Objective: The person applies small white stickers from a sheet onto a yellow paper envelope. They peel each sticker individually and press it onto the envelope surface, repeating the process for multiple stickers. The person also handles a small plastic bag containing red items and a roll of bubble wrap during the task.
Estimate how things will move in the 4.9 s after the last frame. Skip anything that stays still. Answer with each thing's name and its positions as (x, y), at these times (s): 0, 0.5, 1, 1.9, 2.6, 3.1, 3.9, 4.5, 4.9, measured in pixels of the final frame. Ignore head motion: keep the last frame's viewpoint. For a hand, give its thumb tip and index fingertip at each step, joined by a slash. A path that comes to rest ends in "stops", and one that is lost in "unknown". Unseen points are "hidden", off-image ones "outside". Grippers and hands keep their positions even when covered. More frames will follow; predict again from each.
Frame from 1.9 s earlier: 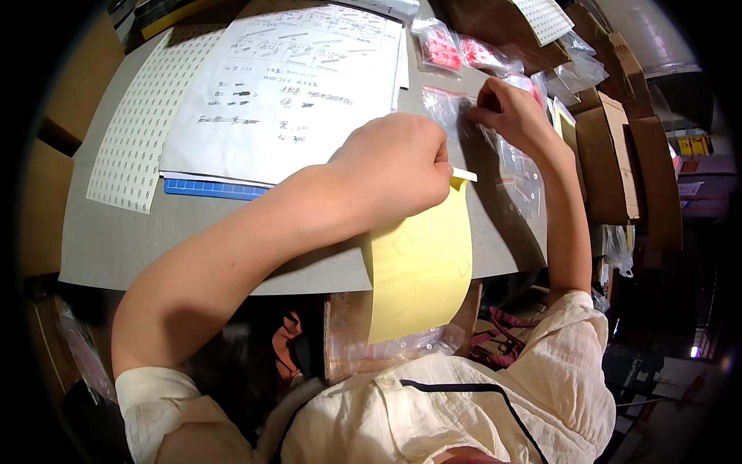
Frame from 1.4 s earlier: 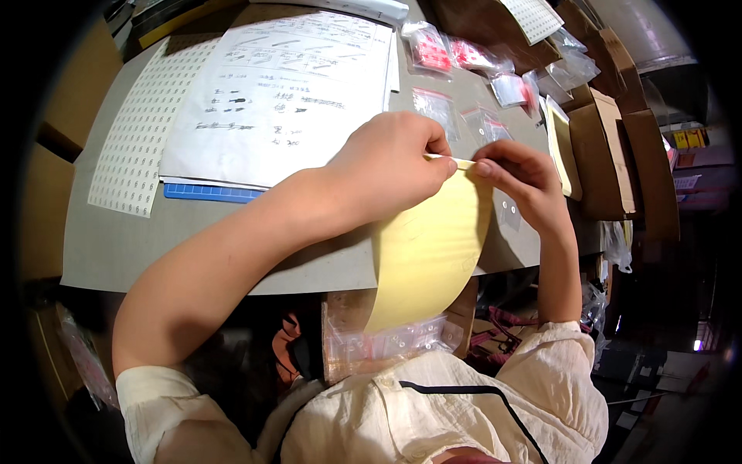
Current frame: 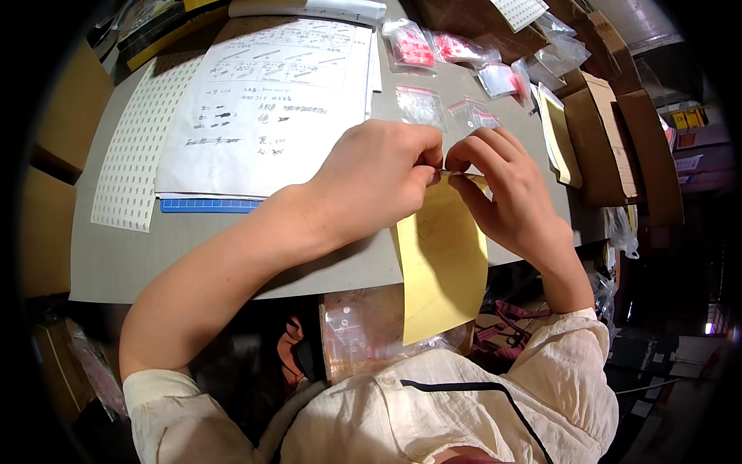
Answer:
yellow-backed sticker sheet: (443, 255) (444, 241) (430, 246) (426, 254) (428, 254) (423, 253) (423, 254) (423, 256) (428, 258)
left hand: (430, 172)/(426, 166) (429, 162)/(422, 176) (427, 175)/(417, 184) (430, 174)/(422, 176) (431, 165)/(424, 160) (431, 154)/(419, 157) (419, 156)/(413, 165) stops
right hand: (464, 178)/(464, 165) (467, 194)/(454, 172) (437, 110)/(442, 101) (471, 118)/(465, 106) (452, 173)/(453, 159) (456, 180)/(457, 157) (465, 92)/(464, 96) (460, 108)/(467, 103) (437, 106)/(446, 94)

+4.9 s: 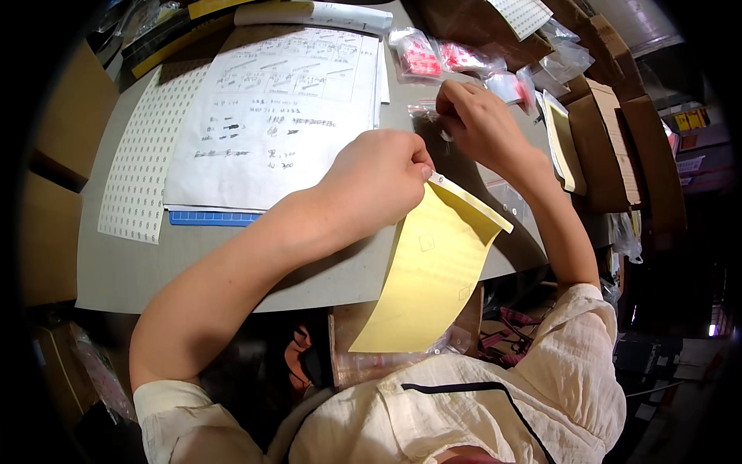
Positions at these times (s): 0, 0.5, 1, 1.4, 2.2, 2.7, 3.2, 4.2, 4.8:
yellow-backed sticker sheet: (434, 268) (428, 264) (443, 259) (444, 262) (336, 135) (357, 98) (332, 105) (335, 102) (349, 163)
loose pile of small clear zip bags: (493, 180) (493, 180) (493, 180) (493, 180) (494, 171) (470, 167) (462, 181) (445, 188) (435, 320)
left hand: (424, 166)/(415, 174) (428, 158)/(407, 173) (425, 166)/(414, 185) (417, 175)/(412, 186) (267, 13)/(283, 9) (258, 4)/outside (239, 4)/outside (236, 3)/outside outside
right hand: (441, 115)/(450, 103) (441, 189)/(448, 167) (463, 146)/(460, 126) (443, 135)/(446, 112) (484, 238)/(512, 197) (487, 161)/(496, 123) (526, 142)/(503, 124) (506, 145)/(481, 115) (546, 296)/(489, 285)

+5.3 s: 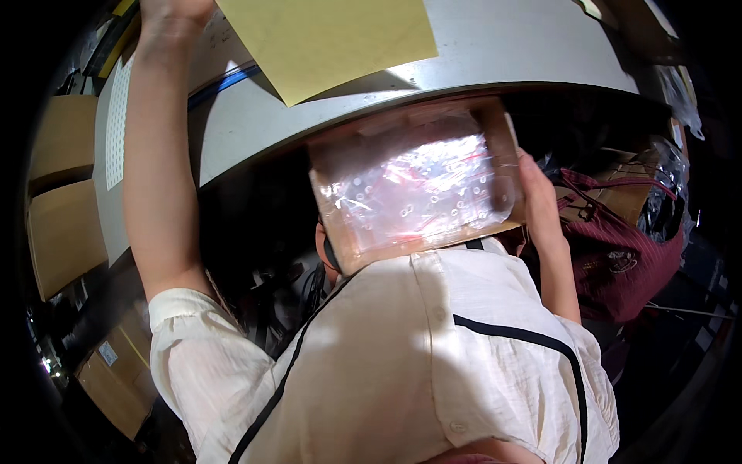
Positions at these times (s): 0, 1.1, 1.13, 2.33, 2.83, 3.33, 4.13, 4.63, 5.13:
yellow-backed sticker sheet: (325, 29) (342, 25) (341, 22) (389, 31) (381, 42) outside outside stops
shallow cardboard box of labeled bags: (415, 186) (428, 177) stops
right hand: (524, 158)/(502, 146) outside outside outside outside outside outside outside outside

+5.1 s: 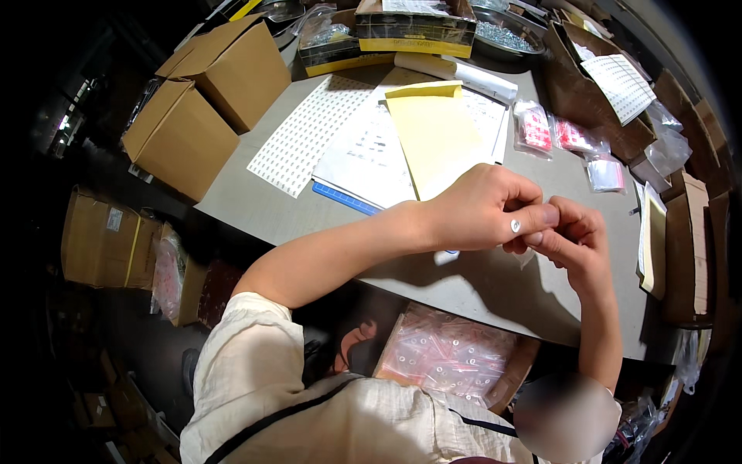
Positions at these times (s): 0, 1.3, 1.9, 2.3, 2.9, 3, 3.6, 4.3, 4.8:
clear packet wrapper with red print: (522, 249) (530, 182) (554, 194) (569, 192) (574, 199) (569, 196) (180, 206) (168, 272) hidden
stack of red-striped zip bags: hidden (574, 182) (599, 208) (637, 226) (644, 248) (640, 248) (547, 192) (497, 221) (538, 203)
small round white sticker: (515, 225) (519, 283) (496, 206) (494, 203) (474, 192) (457, 187) hidden hidden hidden
left hand: (551, 219)/(528, 234) (549, 230)/(544, 224) (536, 184)/(520, 180) (542, 188)/(539, 173) (518, 190)/(512, 189) (501, 187)/(495, 189) (187, 237)/(192, 232) (176, 251)/(178, 242) (328, 110)/(311, 76)
right hand: (532, 230)/(541, 237) (534, 207)/(531, 180) (552, 198)/(536, 182) (577, 204)/(561, 155) (584, 201)/(569, 155) (580, 202)/(562, 156) (587, 182)/(581, 170) (540, 211)/(529, 184) (510, 229)/(524, 166)

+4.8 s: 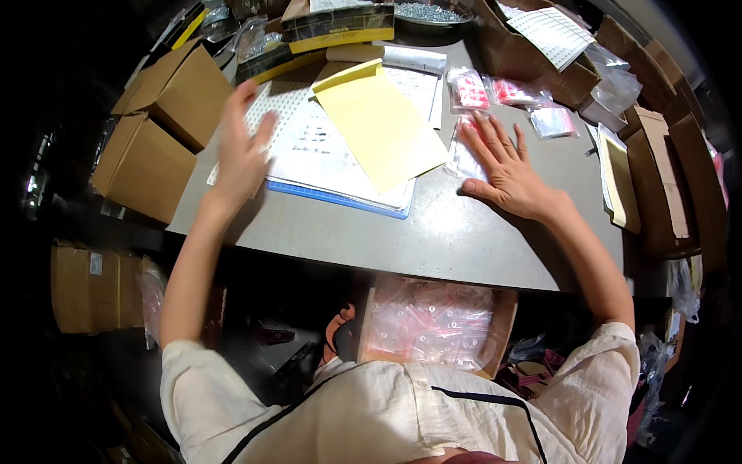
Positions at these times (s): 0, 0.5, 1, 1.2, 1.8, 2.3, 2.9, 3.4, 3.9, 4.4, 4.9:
yellow-backed sticker sheet: (377, 125) (396, 128) (477, 283) (465, 280) (440, 282) (443, 302) (447, 300) (449, 238) (382, 302) (379, 300) (403, 303)
stack of red-striped zip bags: (470, 148) (492, 160) stops
small clear zip bag: hidden hidden hidden hidden (523, 183) (544, 194) (543, 190) (520, 279) (511, 287) (511, 275) (503, 286)
small round white sticker: hidden (320, 79) (427, 147) (492, 202) hidden hidden hidden hidden hidden hidden hidden
left hand: (269, 112)/(250, 85) (348, 71)/(352, 65) (487, 178)/(493, 168) (486, 191)/(490, 175) (472, 196)/(470, 192) (481, 225)/(482, 221) (484, 224)/(487, 220) (475, 156)/(480, 151) (456, 289)/(465, 294) (450, 288)/(455, 285) (459, 273)/(467, 274)
right hand: (463, 188)/(466, 127) (568, 191)/(561, 167) (549, 181)/(549, 156) (504, 212)/(512, 195) (540, 188)/(542, 177) (564, 216)/(567, 211) (554, 203)/(565, 195) (529, 266)/(542, 257) (523, 259)/(532, 251) (526, 252)/(534, 247) (517, 297)/(518, 285)

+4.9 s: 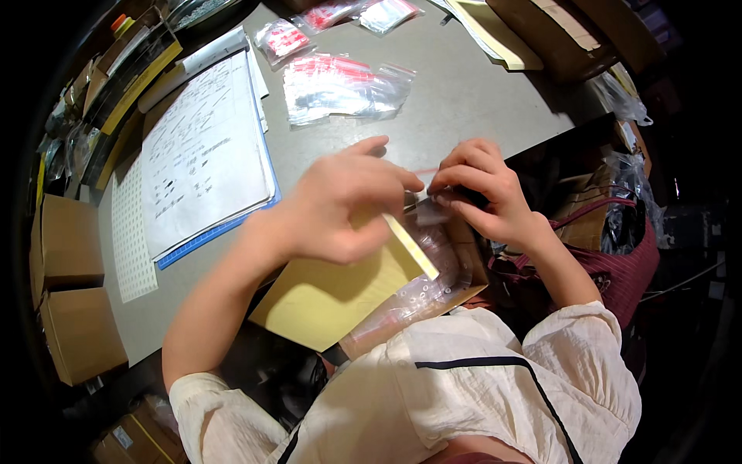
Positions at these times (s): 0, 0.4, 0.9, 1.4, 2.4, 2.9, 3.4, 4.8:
yellow-backed sticker sheet: (342, 284) (380, 228) (395, 129) (414, 131) (384, 187) (380, 190) (386, 187) (395, 199)
small clear zip bag: (392, 89) (392, 89) (392, 89) (392, 89) (392, 89) (392, 89) (397, 100) (417, 78)
left hand: (370, 219)/(379, 215) (360, 152)/(367, 144) (271, 28)/(353, 67) (383, 177)/(410, 130) (371, 148)/(372, 142) (364, 144)/(360, 137) (366, 146)/(361, 140) (369, 143)/(364, 147)
right hand: (452, 200)/(444, 188) (435, 192)/(417, 172) (477, 149)/(466, 104) (428, 172)/(413, 78) (412, 144)/(408, 131) (413, 147)/(402, 129) (402, 79)/(410, 75) (404, 139)/(396, 126)

